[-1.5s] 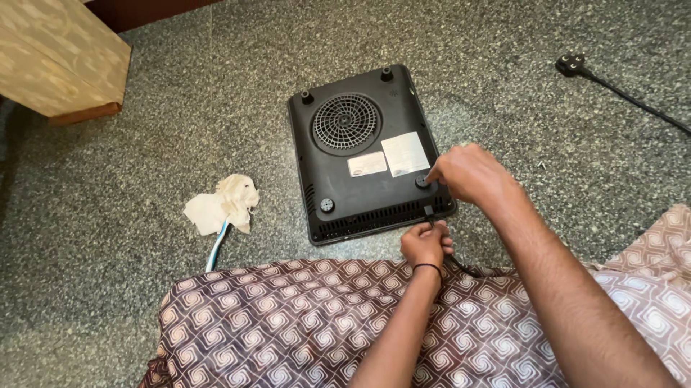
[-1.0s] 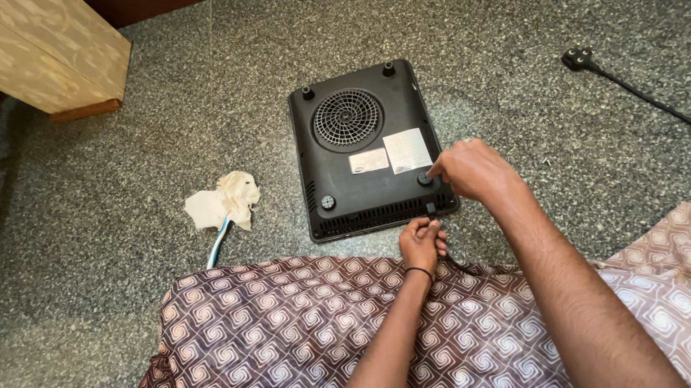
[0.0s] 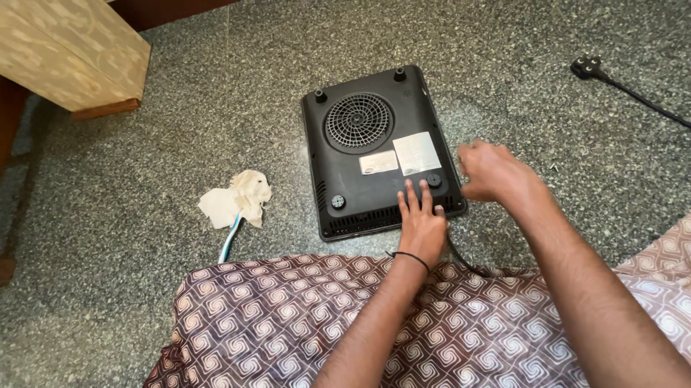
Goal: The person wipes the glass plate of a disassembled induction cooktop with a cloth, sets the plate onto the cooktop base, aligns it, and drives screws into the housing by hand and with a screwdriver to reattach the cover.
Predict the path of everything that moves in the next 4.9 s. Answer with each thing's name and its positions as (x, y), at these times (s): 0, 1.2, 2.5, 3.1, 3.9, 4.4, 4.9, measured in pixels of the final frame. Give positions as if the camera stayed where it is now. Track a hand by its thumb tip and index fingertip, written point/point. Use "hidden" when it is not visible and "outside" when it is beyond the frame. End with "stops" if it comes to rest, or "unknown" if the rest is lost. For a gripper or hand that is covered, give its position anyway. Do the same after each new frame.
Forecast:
black-handled screwdriver: hidden (458, 182) (474, 185) (467, 188) (464, 174) (456, 176) (459, 170)
left hand: (439, 221)/(436, 205) (447, 235)/(436, 207) stops
right hand: (469, 185)/(470, 167) (460, 183)/(462, 167) (485, 186)/(475, 173) (459, 176)/(486, 168) (446, 175)/(478, 169) (443, 174)/(454, 168) (451, 172)/(454, 162)

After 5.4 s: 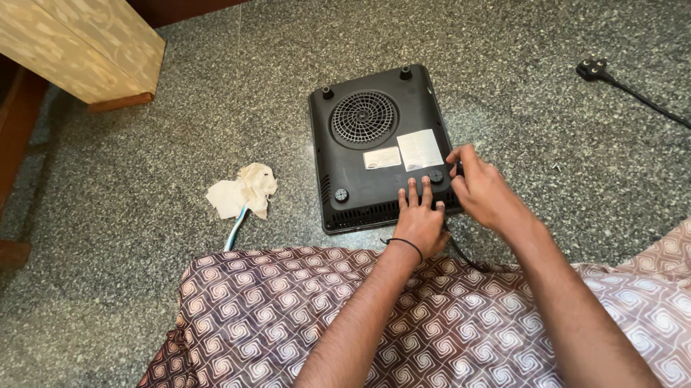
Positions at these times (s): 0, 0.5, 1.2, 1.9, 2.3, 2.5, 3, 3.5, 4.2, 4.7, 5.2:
black-handled screwdriver: (459, 169) (464, 168) (462, 172) (460, 176) (463, 177) (464, 178) (468, 180) (463, 181) (470, 192) (476, 191) (472, 186)
left hand: (446, 237)/(440, 203) (446, 237)/(439, 203) (446, 236)/(439, 203) (447, 237)/(439, 203) (449, 226)/(437, 204) (445, 184)/(445, 176) (481, 177)/(475, 169) (469, 178)/(456, 170) (473, 173)/(458, 167) (477, 180)/(467, 173) (474, 171)/(464, 163)
right hand: (457, 174)/(456, 157) (459, 171)/(460, 154) (456, 172)/(466, 161) (463, 188)/(467, 172) (459, 181)/(465, 161) (455, 176)/(461, 160) (470, 197)/(470, 175) (459, 195)/(462, 176) (461, 197)/(467, 182) (466, 198)/(469, 177) (465, 193)/(465, 178)

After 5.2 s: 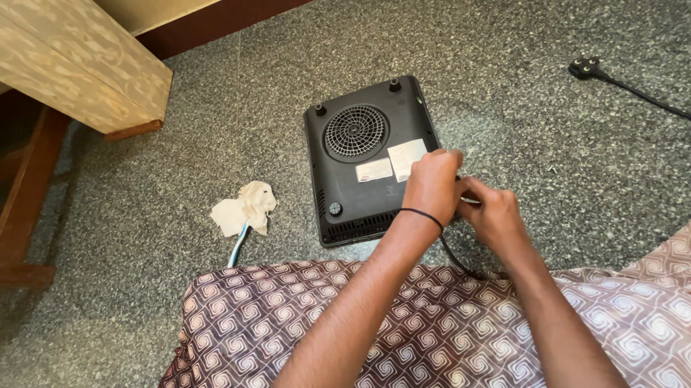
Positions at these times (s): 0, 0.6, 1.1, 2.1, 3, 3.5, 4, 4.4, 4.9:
left hand: (463, 179)/(453, 171) (473, 182)/(462, 178) (469, 183)/(454, 174) (472, 185)/(468, 168) (465, 181)/(462, 177) (470, 183)/(461, 174) (468, 192)/(459, 175) (461, 190)/(457, 174) (473, 192)/(465, 175)
right hand: (458, 200)/(458, 185) (466, 201)/(465, 190) (458, 204)/(458, 189) (463, 199)/(469, 186) (456, 202)/(462, 171) (460, 196)/(462, 166) (463, 191)/(464, 169) (459, 193)/(462, 170) (462, 189)/(468, 165)

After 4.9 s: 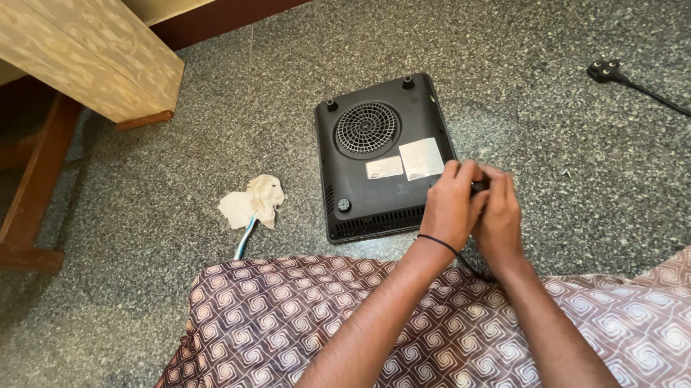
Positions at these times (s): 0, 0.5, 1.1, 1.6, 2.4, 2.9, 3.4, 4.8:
black-handled screwdriver: (478, 186) (484, 188) (479, 186) (492, 185) (488, 203) (483, 203) (483, 188) (483, 187)
right hand: (474, 190)/(482, 166) (481, 195)/(483, 180) (471, 205)/(478, 177) (491, 189)/(492, 187) (481, 200)/(478, 192) (471, 203)/(471, 184) (475, 198)/(479, 180) (468, 201)/(477, 180)

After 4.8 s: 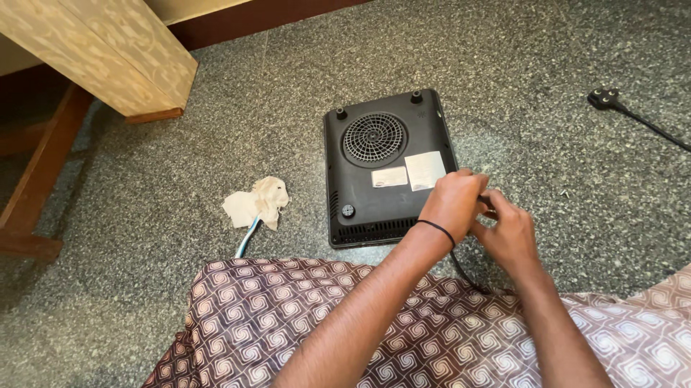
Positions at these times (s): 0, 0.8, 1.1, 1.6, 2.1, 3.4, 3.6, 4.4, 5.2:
left hand: (479, 204)/(476, 193) (474, 196)/(464, 190) (473, 195)/(461, 191) (484, 204)/(466, 192) (480, 204)/(469, 193) (478, 204)/(467, 192) (475, 201)/(475, 193) (474, 195)/(463, 175) (480, 205)/(471, 194)

